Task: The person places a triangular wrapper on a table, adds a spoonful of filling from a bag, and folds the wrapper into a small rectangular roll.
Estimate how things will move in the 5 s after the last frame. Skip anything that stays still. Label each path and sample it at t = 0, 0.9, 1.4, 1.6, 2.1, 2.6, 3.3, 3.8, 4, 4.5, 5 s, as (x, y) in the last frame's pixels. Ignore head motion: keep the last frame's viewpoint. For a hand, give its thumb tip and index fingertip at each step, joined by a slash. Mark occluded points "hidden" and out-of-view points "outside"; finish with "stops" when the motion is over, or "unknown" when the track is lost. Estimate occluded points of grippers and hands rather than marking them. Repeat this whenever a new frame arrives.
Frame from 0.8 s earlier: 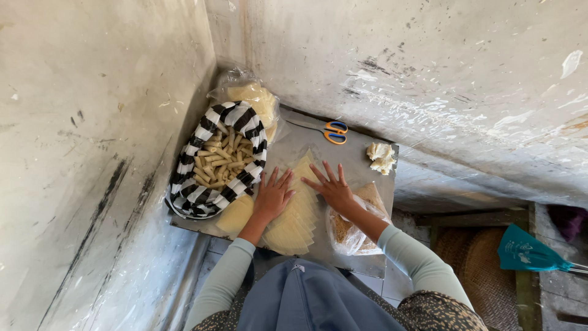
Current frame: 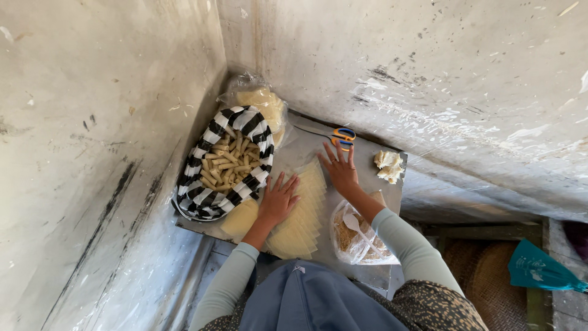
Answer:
right hand: (335, 168)/(318, 151) (312, 182)/(311, 160) (331, 175)/(319, 154) (327, 181)/(317, 161) (322, 190)/(309, 169) (325, 199)/(305, 180) (327, 186)/(304, 169) (321, 188)/(316, 166) (313, 204)/(315, 183) (304, 217)/(312, 196) (306, 212)/(316, 194)

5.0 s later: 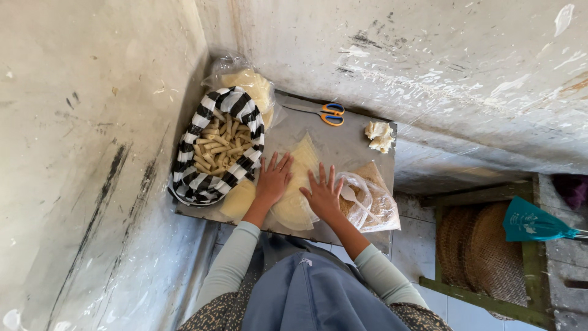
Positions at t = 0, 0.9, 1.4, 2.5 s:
left hand: (291, 174)/(291, 156) (285, 215)/(279, 202) (282, 211)/(277, 198) (282, 211)/(276, 209)
right hand: (301, 189)/(310, 171) (290, 214)/(301, 182) (298, 228)/(295, 202) (316, 224)/(318, 208)

